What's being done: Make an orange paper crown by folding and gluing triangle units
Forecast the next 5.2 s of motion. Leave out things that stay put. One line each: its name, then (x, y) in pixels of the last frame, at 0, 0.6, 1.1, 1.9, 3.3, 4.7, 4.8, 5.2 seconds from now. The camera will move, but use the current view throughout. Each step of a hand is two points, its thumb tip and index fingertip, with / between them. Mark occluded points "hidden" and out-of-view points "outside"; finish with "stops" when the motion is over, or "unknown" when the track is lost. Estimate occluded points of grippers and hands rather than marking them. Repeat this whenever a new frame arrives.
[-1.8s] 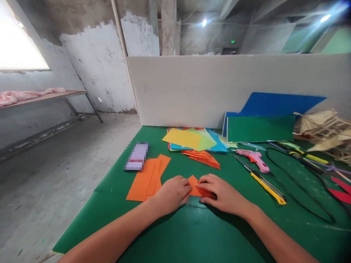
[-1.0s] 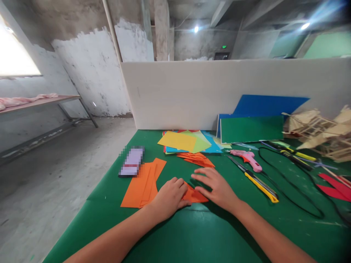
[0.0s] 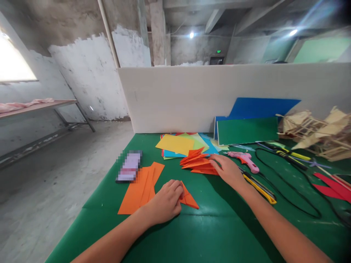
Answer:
folded orange paper triangle: hidden hidden hidden hidden (202, 174) (204, 186) (203, 186) (206, 189)
pile of folded orange triangles: (199, 162) (195, 164) (205, 171) (200, 166) (209, 163) stops
left hand: (176, 201)/(182, 200) (178, 202)/(185, 201) (179, 198)/(183, 200) (184, 198)/(183, 196) (186, 199)/(182, 197) (183, 195)/(180, 190) (183, 195)/(181, 189) (183, 194)/(184, 197)
right hand: (211, 161)/(208, 161) (203, 166)/(195, 155) (227, 176)/(209, 169) (209, 171)/(209, 172) (211, 182)/(204, 168) (202, 184)/(202, 186) (202, 183)/(203, 186) (203, 185)/(206, 187)

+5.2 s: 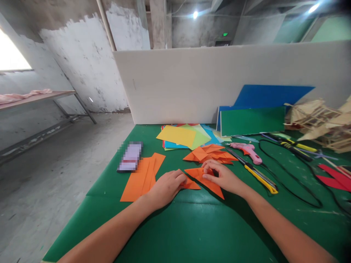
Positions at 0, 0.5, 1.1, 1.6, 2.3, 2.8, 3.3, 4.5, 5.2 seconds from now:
folded orange paper triangle: (184, 181) (182, 176) (182, 177) (180, 176) stops
folded orange paper triangle: (206, 179) (203, 182) (202, 183) (202, 183) (203, 184) (203, 184) (203, 186) (197, 180) (200, 184)
left hand: (183, 184)/(184, 187) (184, 185)/(188, 184) (183, 183)/(188, 188) (193, 188)/(190, 188) (194, 189)/(192, 187) (192, 188)/(195, 191) (191, 195)/(198, 195) (193, 184)/(190, 185) (193, 185)/(189, 186)
right hand: (203, 175)/(207, 177) (202, 180)/(195, 173) (204, 181)/(195, 177) (204, 182)/(194, 175) (204, 182)/(195, 175) (204, 183)/(196, 178) (203, 185)/(197, 185) (203, 182)/(203, 187) (199, 188)/(201, 187)

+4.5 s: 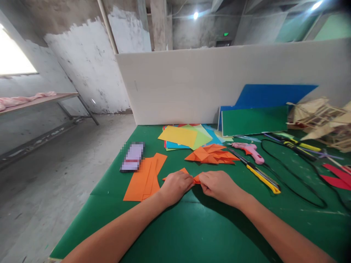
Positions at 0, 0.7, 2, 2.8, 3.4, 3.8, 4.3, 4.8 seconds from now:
folded orange paper triangle: (199, 180) (202, 183) (205, 184) (205, 184) (203, 184) (202, 183) (204, 184) (205, 184)
pink hot glue gun: (250, 150) (250, 150) (250, 149) (214, 152) (208, 159) (209, 160) (209, 159) (217, 161)
left hand: (195, 184)/(192, 185) (195, 184)/(191, 185) (194, 186)/(192, 177) (194, 185)/(200, 185) (195, 185)/(198, 185) (193, 184)/(196, 179) (192, 185)/(190, 185) (192, 186)/(189, 184)
right hand: (204, 182)/(205, 187) (201, 187)/(203, 186) (254, 154)/(253, 153) (216, 165)/(216, 157) (204, 180)/(209, 165) (204, 182)/(210, 165) (205, 171)/(208, 165) (216, 170)/(222, 162)

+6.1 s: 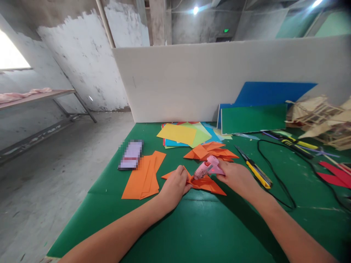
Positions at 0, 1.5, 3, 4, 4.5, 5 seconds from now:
pink hot glue gun: (210, 167) (210, 166) (220, 157) (230, 159) (231, 165) (233, 166)
right hand: (219, 172)/(211, 160) (217, 170)/(213, 164) (222, 162)/(229, 160) (231, 161)/(239, 166) (232, 159)/(234, 161) (208, 186)/(207, 189)

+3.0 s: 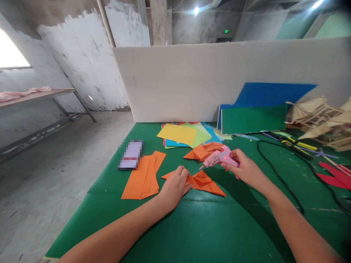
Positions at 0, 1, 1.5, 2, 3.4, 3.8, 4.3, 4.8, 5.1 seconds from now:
pink hot glue gun: (220, 157) (230, 160) (232, 166) stops
left hand: (191, 184)/(189, 181) (192, 183)/(190, 181) (192, 184)/(191, 182) (195, 188)/(190, 182) (191, 183)/(194, 184) (198, 184)/(189, 185) (198, 185)/(199, 175) (198, 183)/(193, 182) (198, 184)/(195, 179)
right hand: (222, 163)/(229, 160) (231, 162)/(239, 167) (232, 159)/(234, 162) (208, 187)/(207, 189) (203, 191)/(208, 196) (204, 192)/(207, 196) (209, 183)/(207, 186) (233, 173)/(241, 169) (235, 173)/(240, 166)

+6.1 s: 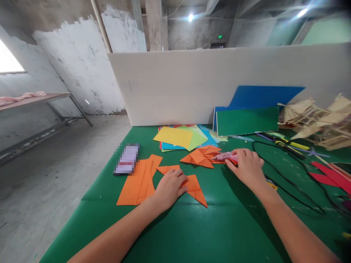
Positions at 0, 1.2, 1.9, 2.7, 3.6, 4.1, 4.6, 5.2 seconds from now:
folded orange paper triangle: (170, 170) (165, 165) (163, 162) (163, 162) (162, 164) (162, 164) stops
folded orange paper triangle: (194, 188) (187, 181) (184, 179) stops
folded orange paper triangle: (197, 159) (211, 188) (203, 191) (203, 194) (204, 197) stops
left hand: (189, 188)/(188, 182) (183, 182)/(182, 177) (186, 184)/(179, 175) (193, 190)/(179, 176) (194, 193)/(184, 174) (193, 194)/(183, 179) (193, 195)/(182, 181) (193, 196)/(183, 184)
right hand: (229, 159)/(233, 157) (211, 184)/(204, 174) (201, 188)/(193, 177) (202, 194)/(190, 181) (203, 197)/(192, 183) (201, 197)/(194, 189) (202, 200)/(193, 191) (202, 199)/(193, 192)

